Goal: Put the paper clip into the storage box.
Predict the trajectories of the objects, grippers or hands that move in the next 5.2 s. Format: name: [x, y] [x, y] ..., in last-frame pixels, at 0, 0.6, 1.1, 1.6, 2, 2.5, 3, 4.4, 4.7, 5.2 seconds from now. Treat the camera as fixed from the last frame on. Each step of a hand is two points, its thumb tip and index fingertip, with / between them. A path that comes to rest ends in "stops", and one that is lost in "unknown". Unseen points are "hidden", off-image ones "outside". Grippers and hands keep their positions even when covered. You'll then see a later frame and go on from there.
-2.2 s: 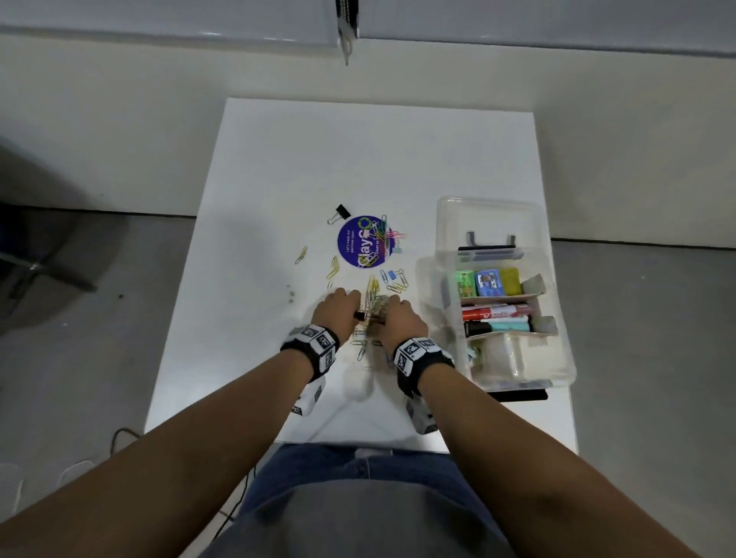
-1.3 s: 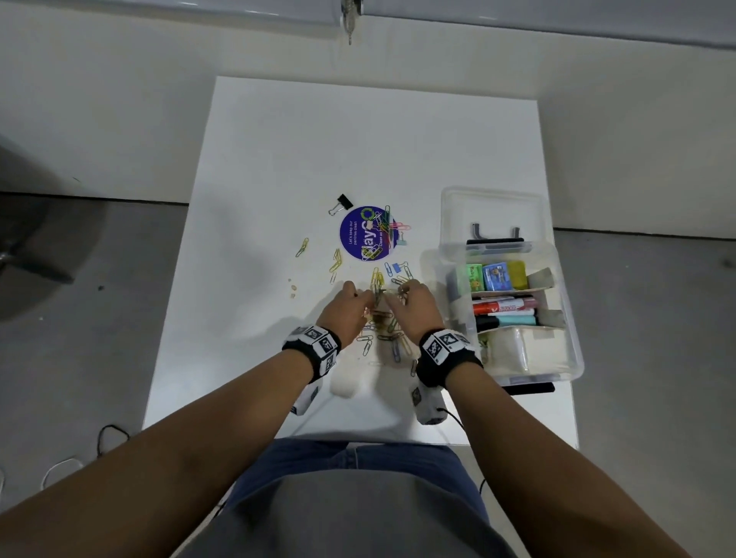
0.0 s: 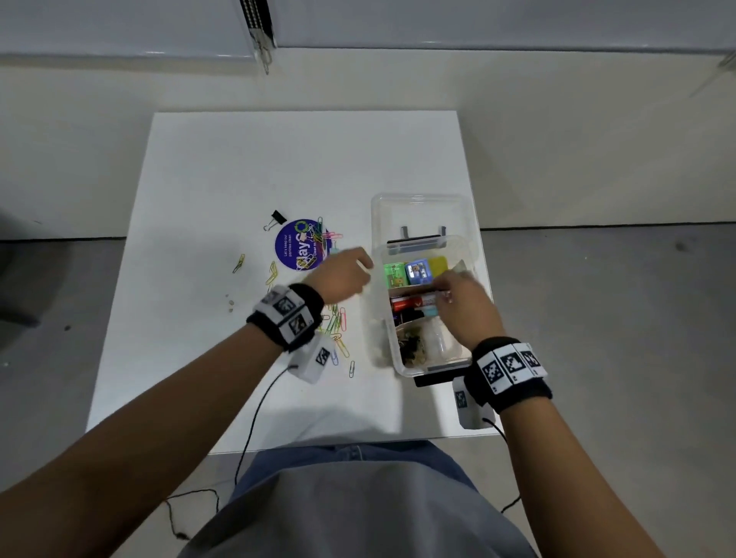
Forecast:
bunch of coloured paper clips: [333, 322] [333, 322] [333, 322] [333, 322] [333, 322] [333, 322] [333, 322] [333, 322] [315, 320] [312, 313]
left hand: [367, 276]/[372, 268] [279, 235]/[277, 221] [288, 237]/[292, 235] [299, 245]/[302, 234] [299, 235]/[299, 243] [397, 340]/[395, 336] [275, 296]/[268, 271] [320, 249]/[328, 229] [315, 292]/[321, 266] [292, 332]/[279, 280]
right hand: [444, 294]/[435, 283] [467, 296]/[470, 276] [345, 241]/[341, 228] [326, 251]/[344, 240] [330, 250]/[333, 240] [413, 335]/[409, 329] [321, 321]/[319, 306] [337, 275]/[344, 273] [393, 342]/[391, 340] [318, 365]/[339, 341]

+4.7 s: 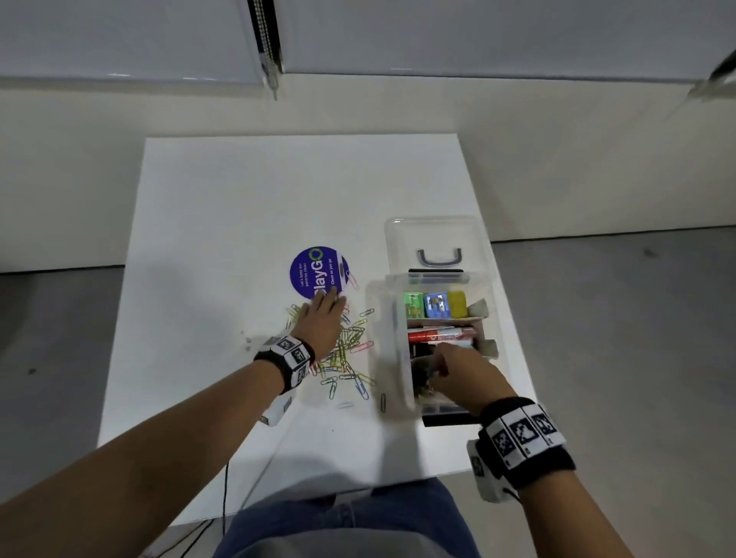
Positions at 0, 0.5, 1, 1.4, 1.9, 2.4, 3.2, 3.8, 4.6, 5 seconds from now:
bunch of coloured paper clips: [343, 354] [337, 346] [330, 338] [336, 340] [361, 316] [457, 306] [463, 350] [467, 378] stops
bunch of coloured paper clips: hidden hidden hidden hidden hidden hidden hidden [330, 341] [312, 350] [361, 312]
bunch of coloured paper clips: hidden hidden hidden hidden hidden hidden hidden [339, 351] [338, 352] [401, 320]
left hand: [339, 324]/[341, 296] [318, 368]/[300, 313] [314, 355]/[324, 300] [312, 330]/[314, 323] [307, 313]/[309, 312] [419, 299]/[417, 297] [360, 289]/[364, 275] [322, 335]/[329, 310] [302, 343]/[306, 338] [370, 322]/[371, 315]
right hand: [437, 375]/[434, 373] [352, 403]/[369, 375] [337, 357]/[344, 321] [357, 347]/[352, 336] [362, 322]/[355, 323] [462, 312]/[459, 313] [405, 359]/[391, 349] [355, 378]/[350, 353] [356, 353]/[351, 347] [404, 325]/[403, 323]

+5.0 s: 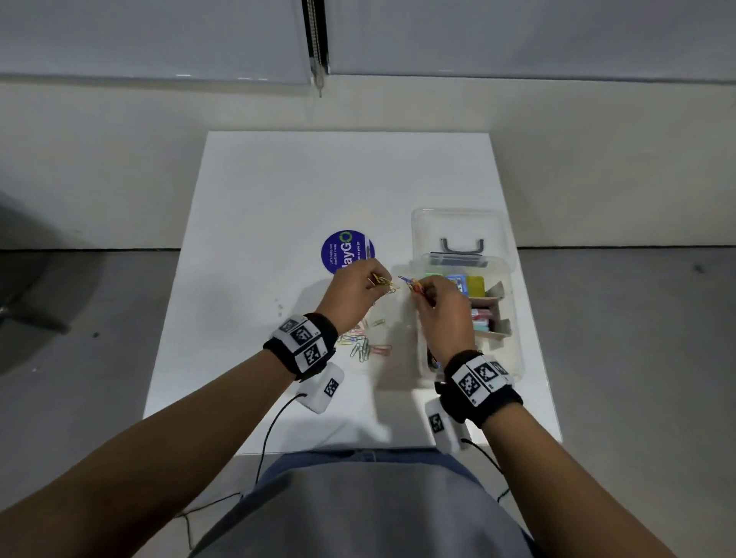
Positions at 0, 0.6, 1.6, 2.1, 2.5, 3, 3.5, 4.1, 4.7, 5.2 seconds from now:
bunch of coloured paper clips: [379, 280] [495, 337] hidden hidden hidden hidden hidden hidden hidden hidden
bunch of coloured paper clips: [414, 286] [507, 344] hidden hidden hidden hidden hidden hidden hidden hidden
bunch of coloured paper clips: [362, 343] [362, 343] [343, 327] [335, 324] [339, 308] [471, 307] [492, 331] hidden hidden hidden
bunch of coloured paper clips: hidden hidden hidden hidden hidden [343, 325] [343, 325] [345, 331] [346, 327] [349, 291]
left hand: [387, 287]/[388, 282] [489, 351]/[497, 334] [338, 343]/[338, 313] [318, 330]/[329, 307] [319, 315]/[325, 306] [445, 314]/[453, 307] [466, 329]/[472, 326] [343, 345]/[325, 310] [323, 329]/[330, 325] [340, 304]/[341, 301]
right hand: [417, 292]/[416, 291] [505, 352]/[499, 344] [359, 346]/[365, 315] [365, 333]/[361, 322] [366, 308]/[361, 311] [481, 313]/[480, 309] [496, 344]/[491, 333] [360, 315]/[366, 290] [371, 342]/[366, 327] [381, 304]/[375, 295]

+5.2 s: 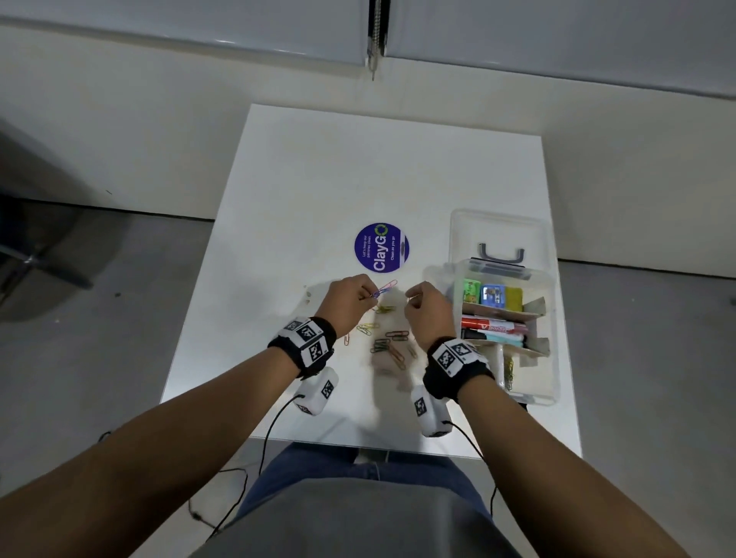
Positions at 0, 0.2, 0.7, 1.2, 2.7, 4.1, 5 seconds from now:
bunch of coloured paper clips: [385, 289] [442, 294] [540, 358] hidden hidden hidden hidden
bunch of coloured paper clips: [385, 341] [385, 341] [385, 341] [385, 341] [385, 341] [385, 341] [364, 330]
left hand: [375, 301]/[375, 297] [433, 302]/[434, 298] [525, 364]/[526, 363] [380, 303]/[377, 294] [368, 318]/[370, 315] [356, 348]/[380, 318] [347, 321]/[354, 321]
right hand: [415, 305]/[410, 296] [463, 297]/[460, 285] [550, 368]/[535, 352] [428, 330]/[418, 313] [408, 315]/[401, 313] [394, 379]/[407, 343] [386, 349]/[380, 332]

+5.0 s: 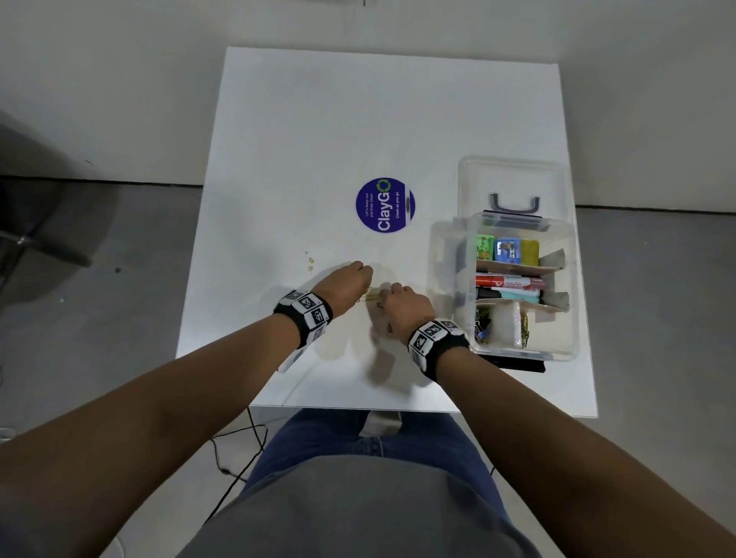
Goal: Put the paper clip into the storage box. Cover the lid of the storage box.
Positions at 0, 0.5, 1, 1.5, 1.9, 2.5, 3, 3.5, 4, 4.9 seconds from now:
clear plastic storage box: [517, 289] [517, 289] [517, 289] [517, 289] [517, 289] [517, 289] [517, 289] [517, 289] [511, 288] [484, 275]
bunch of coloured paper clips: [374, 296] [508, 287] [555, 311] hidden hidden hidden hidden hidden hidden hidden
few coloured paper clips: hidden hidden [390, 309] [390, 309] [390, 309] [390, 313] [401, 309] [570, 308] hidden hidden
left hand: [355, 287]/[361, 286] [497, 283]/[494, 280] [547, 310]/[550, 308] [370, 298]/[353, 281] [369, 291]/[364, 281] [377, 307]/[383, 301] [383, 303]/[383, 301] [532, 306]/[526, 302] [451, 263]/[450, 264] [401, 330]/[404, 330]
right hand: [396, 313]/[389, 296] [519, 299]/[522, 296] [574, 322]/[569, 310] [419, 334]/[409, 317] [424, 331]/[423, 309] [399, 321]/[401, 313] [410, 315]/[405, 308] [555, 302]/[555, 297] [576, 305]/[580, 288] [544, 286]/[544, 275]

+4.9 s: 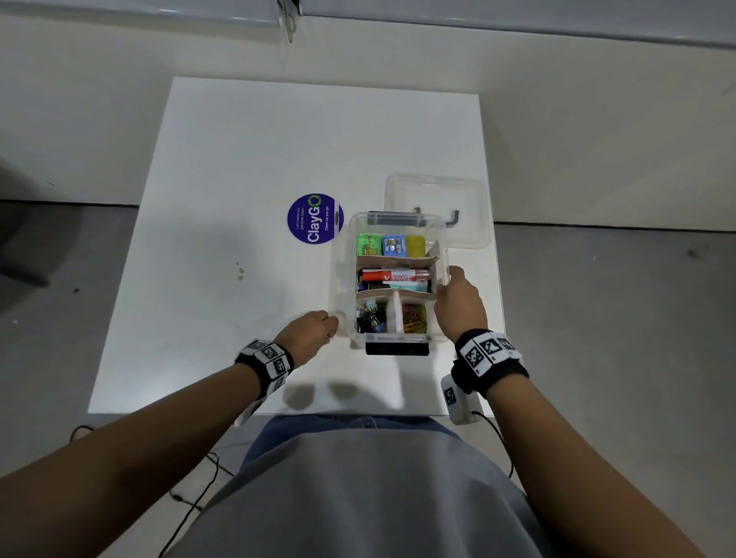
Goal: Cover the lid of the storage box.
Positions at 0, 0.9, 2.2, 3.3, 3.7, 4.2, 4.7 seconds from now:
clear plastic storage box: [396, 280] [397, 280] [342, 257] [313, 271] stops
clear box lid with black handle: [437, 211] [437, 211] [438, 216] [333, 200] [331, 244] [335, 251] [325, 246]
left hand: [324, 334]/[327, 335] [345, 275]/[343, 277] [277, 243]/[276, 194] [259, 175]/[256, 183] [274, 240]/[258, 239] [283, 249]/[269, 252] [289, 231]/[252, 207]
right hand: [443, 287]/[447, 277] [442, 285]/[444, 273] [455, 249]/[448, 237] [375, 166]/[395, 153] [389, 243]/[394, 217] [381, 256]/[398, 258] [356, 240]/[382, 213]

